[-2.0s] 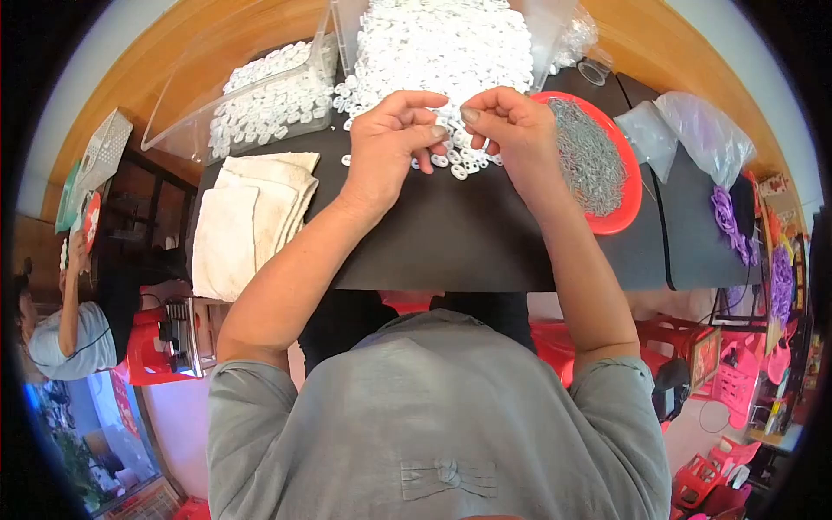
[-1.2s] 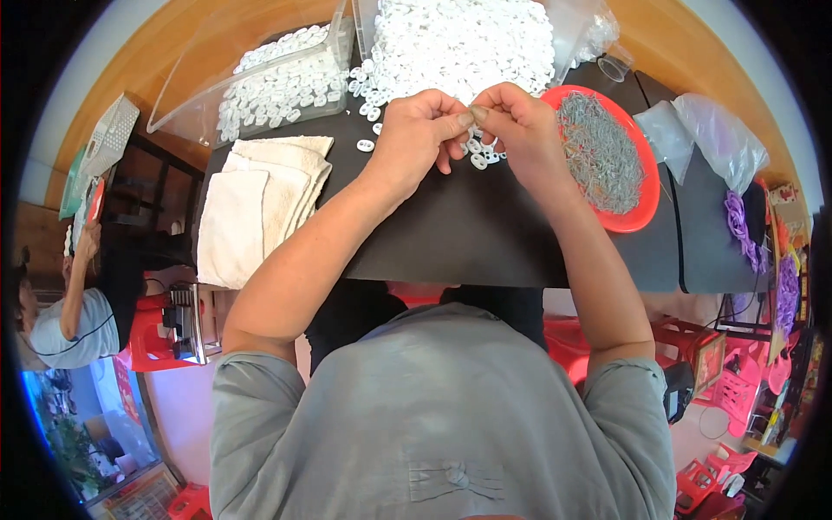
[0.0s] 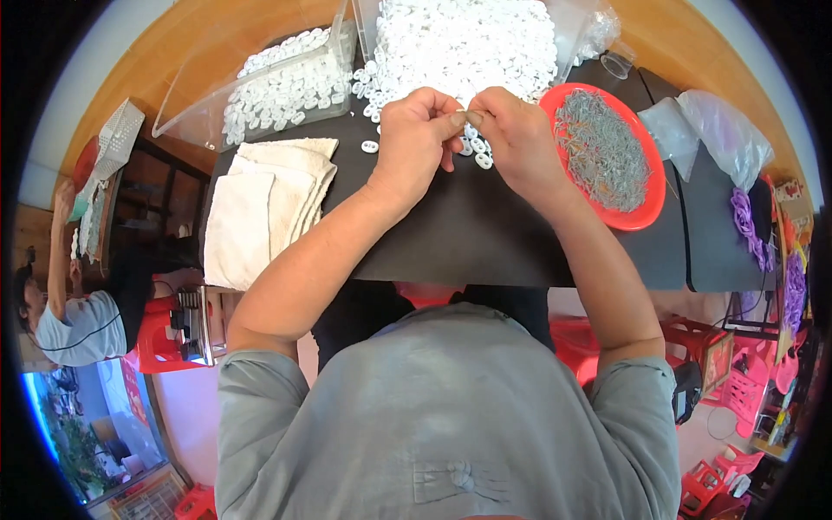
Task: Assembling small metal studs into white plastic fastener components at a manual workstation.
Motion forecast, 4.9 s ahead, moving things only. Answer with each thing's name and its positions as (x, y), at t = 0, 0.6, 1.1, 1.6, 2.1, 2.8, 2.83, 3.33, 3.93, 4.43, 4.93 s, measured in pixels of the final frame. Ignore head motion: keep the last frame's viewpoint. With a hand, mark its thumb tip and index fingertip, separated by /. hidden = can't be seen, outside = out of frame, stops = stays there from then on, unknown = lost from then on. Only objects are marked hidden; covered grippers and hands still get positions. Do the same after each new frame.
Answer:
white oval plastic fastener piece: (464, 110) (463, 104) (464, 112) (437, 80) (375, 36) (352, 36) (356, 38) (432, 77) (430, 84) (450, 96) (449, 95)
small metal pin: (467, 116) (467, 107) (467, 116) hidden hidden hidden hidden hidden hidden (455, 96) (457, 94)
white oval plastic fastener piece: (369, 147) (369, 147) (369, 147) hidden hidden hidden hidden hidden (427, 118) (468, 88) (462, 90)
left hand: (464, 114)/(463, 118) (463, 105)/(462, 108) (464, 114)/(463, 119) (434, 78)/(434, 81) (378, 42)/(380, 43) (350, 42)/(355, 42) (356, 42)/(362, 42) (419, 74)/(429, 74) (419, 80)/(426, 86) (444, 94)/(447, 98) (444, 94)/(445, 99)
right hand: (474, 117)/(476, 114) (481, 111)/(482, 107) (476, 118)/(478, 116) (488, 96)/(482, 87) (406, 142)/(402, 141) (396, 154)/(387, 149) (404, 154)/(397, 149) (415, 137)/(412, 125) (436, 124)/(433, 121) (480, 86)/(472, 81) (473, 90)/(466, 83)

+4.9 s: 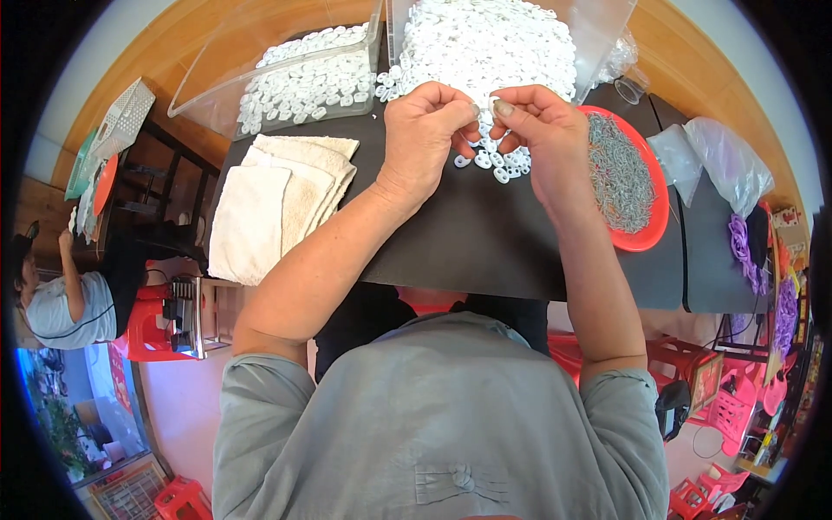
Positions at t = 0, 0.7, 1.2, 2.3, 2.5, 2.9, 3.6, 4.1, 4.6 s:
white oval plastic fastener piece: (477, 107) (476, 106) (476, 106) (487, 111) (487, 115) (486, 114) (486, 127) (481, 133) hidden
small metal pin: (485, 107) (483, 106) (484, 107) (494, 102) (497, 107) (496, 102) (491, 123) hidden hidden
white oval plastic fastener piece: (494, 104) (494, 104) (493, 104) (497, 105) (500, 110) (498, 107) (496, 121) (494, 131) hidden
left hand: (473, 105)/(473, 110) (469, 104)/(472, 107) (469, 107)/(472, 108) (490, 120)/(489, 99) (498, 126)/(493, 104) (499, 127)/(492, 101) (501, 143)/(491, 119) (494, 146)/(486, 127) outside
right hand: (501, 104)/(494, 97) (504, 102)/(492, 99) (503, 103)/(493, 100) (505, 105)/(496, 113) (506, 104)/(501, 119) (504, 103)/(497, 116) (502, 117)/(498, 135) (500, 125)/(497, 143) (574, 123)/(571, 125)

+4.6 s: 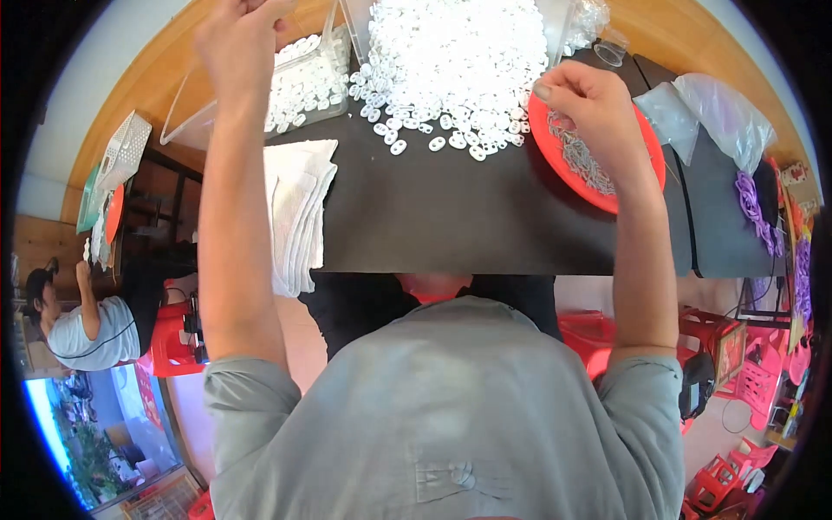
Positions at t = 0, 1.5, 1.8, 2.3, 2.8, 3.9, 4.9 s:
small metal pin: hidden (538, 118) (482, 105) (458, 110) (460, 113) stops
white oval plastic fastener piece: hidden hidden (437, 162) (437, 162) (437, 162) hidden (460, 115)
left hand: outside (435, 131)/(427, 133) (443, 124)/(442, 126) (447, 107)/(451, 117) (444, 136)/(442, 135) (453, 163)/(448, 154) (461, 122)/(454, 122)
right hand: (542, 91)/(541, 94) (547, 117)/(546, 121) (490, 108)/(488, 109) (465, 109)/(464, 104) (468, 114)/(467, 110) (476, 116)/(477, 111) (473, 109)/(469, 110)

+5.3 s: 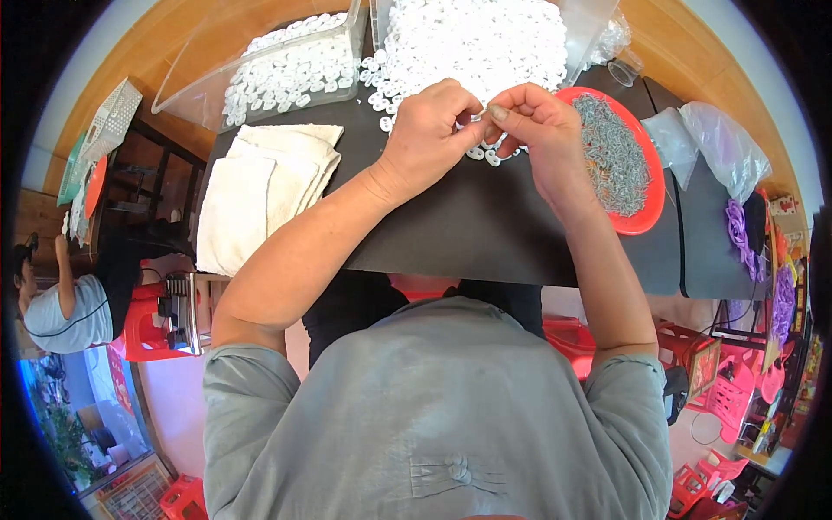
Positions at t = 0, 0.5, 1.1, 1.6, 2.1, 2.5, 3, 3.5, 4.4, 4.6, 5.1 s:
white oval plastic fastener piece: (478, 117) (478, 105) (479, 107) (478, 112) (470, 100) (474, 110) (471, 118) (464, 104) (445, 67) (466, 59) (455, 68)
white oval plastic fastener piece: hidden hidden hidden hidden hidden hidden hidden hidden (483, 114) (454, 113) (480, 89)
left hand: (480, 120)/(475, 114) (475, 106)/(474, 110) (475, 105)/(474, 109) (478, 111)/(475, 116) (469, 101)/(469, 108) (475, 114)/(472, 121) (472, 121)/(467, 129) (466, 107)/(461, 114) (441, 66)/(447, 70) (458, 59)/(463, 61) (449, 71)/(453, 74)
right hand: (496, 108)/(491, 109) (492, 111)/(489, 112) (492, 109)/(494, 112) (493, 111)/(495, 114) (489, 108)/(489, 103) (491, 114)/(491, 108) (487, 122)/(490, 119) (490, 112)/(494, 111) (483, 113)/(480, 120) (462, 114)/(457, 120) (486, 91)/(480, 95)

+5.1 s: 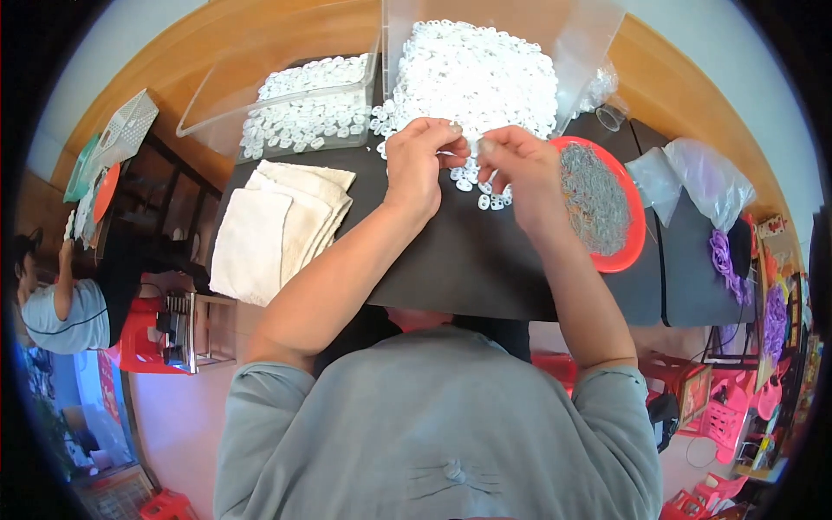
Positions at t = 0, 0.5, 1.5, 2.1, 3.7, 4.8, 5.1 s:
white oval plastic fastener piece: (456, 125) (477, 140) (473, 152) (477, 147) (486, 150) stops
white oval plastic fastener piece: (477, 144) (491, 145) (480, 154) (488, 139) (497, 138) (493, 144) (493, 145)
left hand: (451, 127)/(454, 130) (474, 142)/(475, 146) (472, 153)/(473, 160) (474, 147)/(475, 154) (486, 151)/(483, 157) stops
right hand: (482, 147)/(476, 150) (497, 146)/(494, 140) (484, 154)/(487, 153) (495, 139)/(491, 127) (501, 135)/(494, 141) (498, 141)/(494, 141) (495, 144)/(492, 144)

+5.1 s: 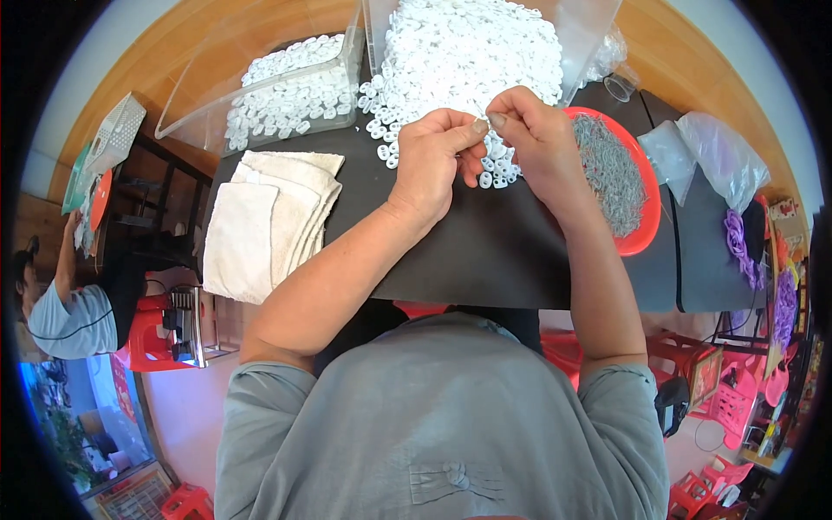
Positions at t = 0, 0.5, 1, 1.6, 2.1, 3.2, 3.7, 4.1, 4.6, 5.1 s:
white oval plastic fastener piece: (484, 122) (478, 120) (480, 120) (483, 118) (492, 137) (493, 139) (488, 125) (488, 123) (483, 125) (491, 127)
left hand: (483, 122)/(481, 131) (476, 121)/(476, 130) (477, 121)/(479, 129) (481, 118)/(481, 127) (509, 147)/(501, 119) (508, 155)/(492, 128) (493, 126)/(483, 134) (485, 122)/(480, 129) (482, 122)/(478, 131) (489, 126)/(481, 133)
right hand: (494, 116)/(490, 116) (497, 112)/(489, 110) (504, 108)/(487, 100) (500, 109)/(490, 112) (507, 120)/(505, 136) (502, 120)/(501, 136) (499, 111)/(497, 125) (498, 108)/(495, 121) (497, 113)/(493, 126) (505, 114)/(502, 131)

